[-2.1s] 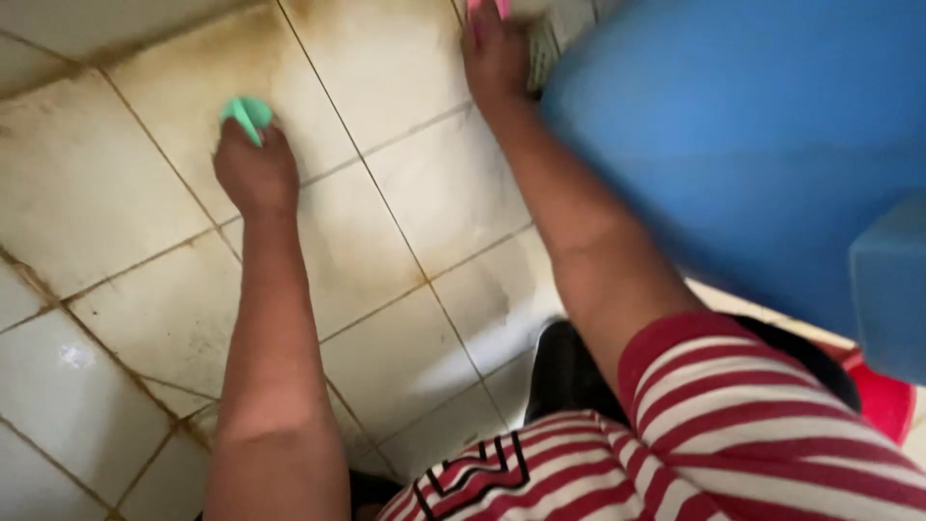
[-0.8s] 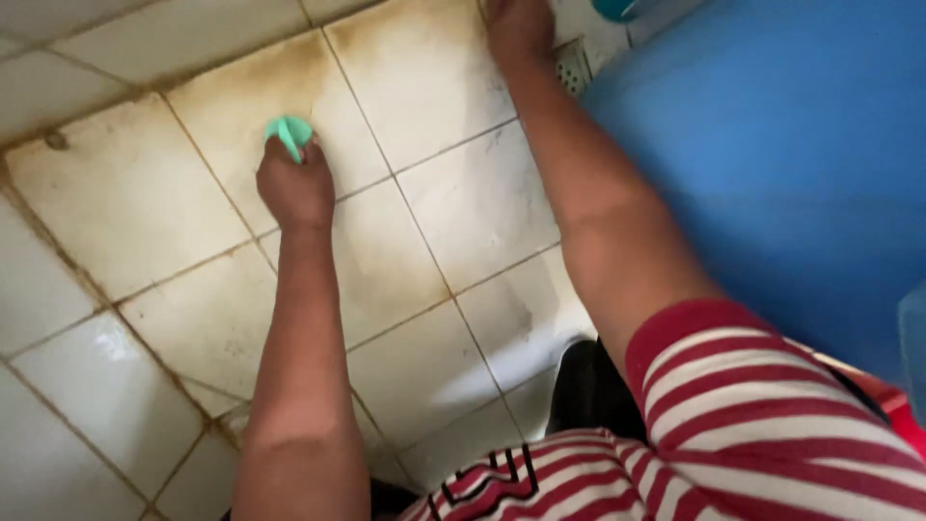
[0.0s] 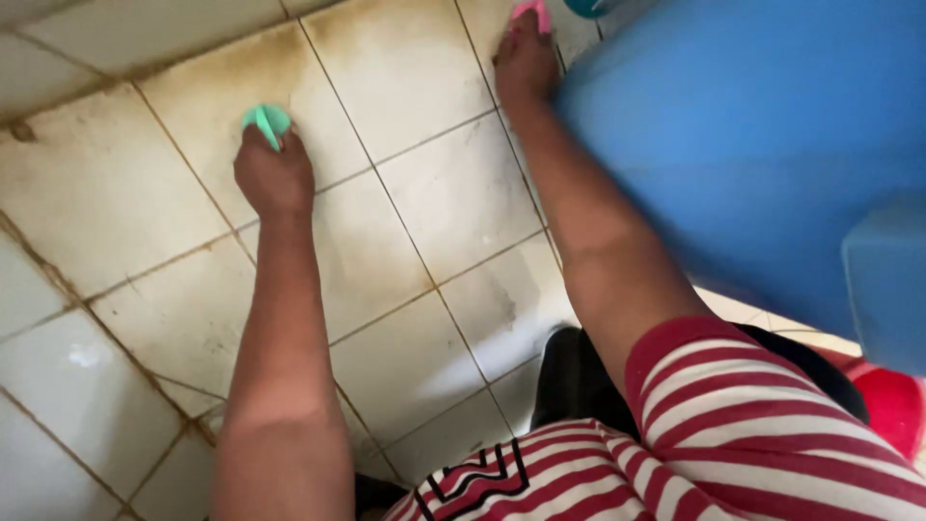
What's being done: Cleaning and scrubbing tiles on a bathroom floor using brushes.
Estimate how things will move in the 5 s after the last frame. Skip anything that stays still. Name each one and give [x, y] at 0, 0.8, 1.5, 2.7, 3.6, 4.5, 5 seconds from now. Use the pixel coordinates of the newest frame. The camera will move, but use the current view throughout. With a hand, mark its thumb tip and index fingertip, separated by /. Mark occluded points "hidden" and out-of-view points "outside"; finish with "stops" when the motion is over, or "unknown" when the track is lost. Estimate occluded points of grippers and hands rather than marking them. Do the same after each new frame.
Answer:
green scrub brush: [268, 129] [265, 118] [304, 166] [320, 375] [307, 236] [307, 228] [355, 242]
pink scrub brush: [531, 17] [386, 83] [373, 110] [393, 343] [340, 217] [365, 213] [383, 243]
left hand: [290, 128]/[275, 133] [288, 122]/[268, 127] [315, 188]/[296, 175] [343, 391]/[345, 381] [319, 246]/[308, 241] [319, 222]/[313, 220] [379, 261]/[371, 241]
right hand: [509, 34]/[521, 17] [384, 114]/[385, 106] [388, 133]/[380, 123] [422, 356]/[411, 362] [343, 229]/[348, 224] [371, 219]/[375, 191] [377, 290]/[371, 237]

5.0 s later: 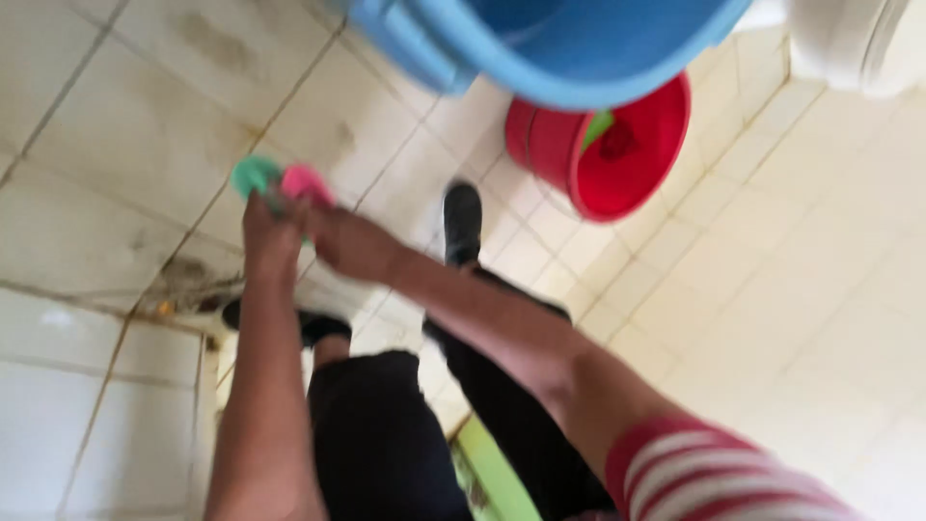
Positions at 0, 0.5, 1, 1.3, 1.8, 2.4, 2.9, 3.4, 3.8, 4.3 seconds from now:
green scrub brush: [260, 182] [265, 185] [280, 210] [271, 219] [47, 230] outside outside [39, 236] [107, 230] [149, 242]
pink scrub brush: [305, 188] [321, 203] [332, 227] [323, 235] [103, 209] outside [18, 238] [112, 233] [170, 230] [199, 247]
green water dipper: [596, 130] [604, 107] [594, 114] [616, 186] outside outside outside [518, 211] [563, 253] [497, 177]
left hand: [304, 201]/[279, 172] [313, 191]/[291, 181] [322, 211]/[295, 205] [313, 227]/[272, 220] [77, 223]/[46, 212] outside unknown
right hand: [324, 248]/[287, 188] [614, 80]/[590, 85] [597, 154]/[590, 156] [628, 277]/[627, 268] [288, 470]/[280, 428] [280, 392]/[271, 359] [175, 275]/[130, 187] [491, 300]/[512, 263] [549, 302]/[550, 293] [498, 204]/[502, 208]

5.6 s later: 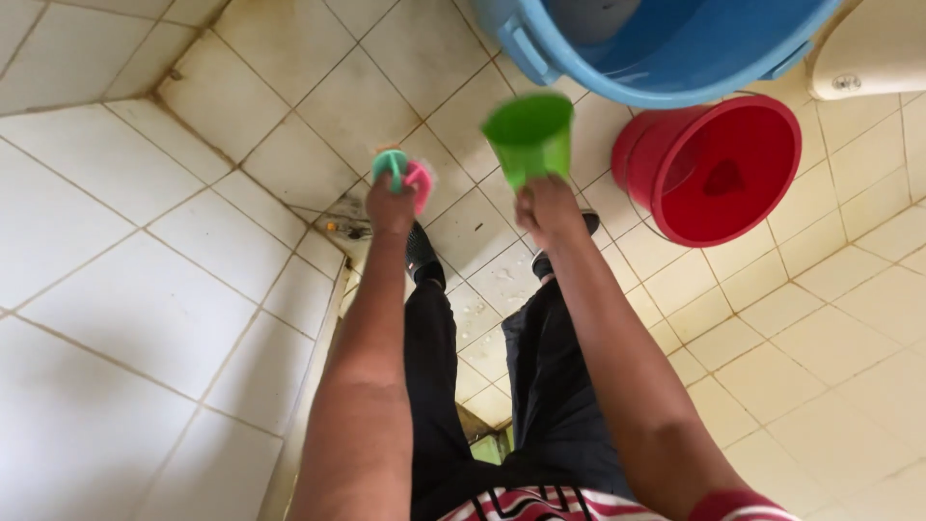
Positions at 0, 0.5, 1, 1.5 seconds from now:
green scrub brush: [391, 169] [386, 171] [410, 157] [415, 153]
pink scrub brush: [417, 187] [416, 184] [443, 175] [455, 157]
green water dipper: [531, 139] [695, 150] [735, 176] [706, 159]
left hand: [409, 183]/[402, 174] [409, 182]/[401, 179] [436, 164]/[424, 167] [439, 137]/[430, 140]
right hand: [540, 183]/[535, 188] [674, 224]/[669, 218] [717, 202]/[712, 200] [705, 192]/[699, 191]

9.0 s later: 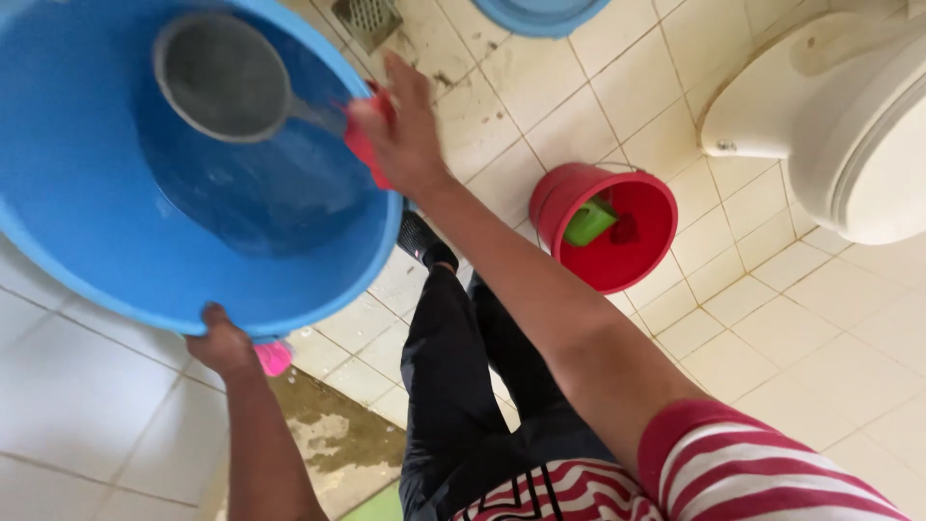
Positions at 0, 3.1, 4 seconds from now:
pink scrub brush: [272, 356] hidden [169, 387]
large blue plastic tub: [188, 152] [216, 135] [115, 146]
blue tub lid: [538, 13] hidden [191, 40]
left hand: [211, 306]/[200, 299] [234, 349]/[226, 360] [85, 324]/[95, 358]

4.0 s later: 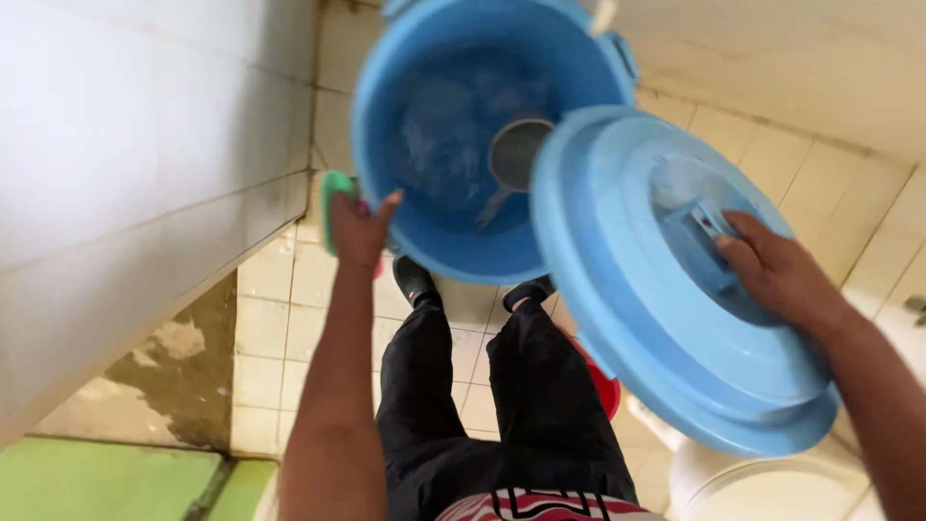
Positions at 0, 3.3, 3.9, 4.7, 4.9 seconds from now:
green scrub brush: [337, 203] [393, 261] [557, 358] [741, 378] [743, 371]
pink scrub brush: [376, 263] [437, 276] [596, 368] [808, 395] [871, 389]
large blue plastic tub: [485, 137] [624, 177] stops
blue tub lid: [687, 275] hidden outside stops
left hand: [399, 198]/[360, 204] [413, 253]/[404, 249] [573, 350]/[567, 345] [757, 377]/[744, 369] [760, 376]/[743, 365]

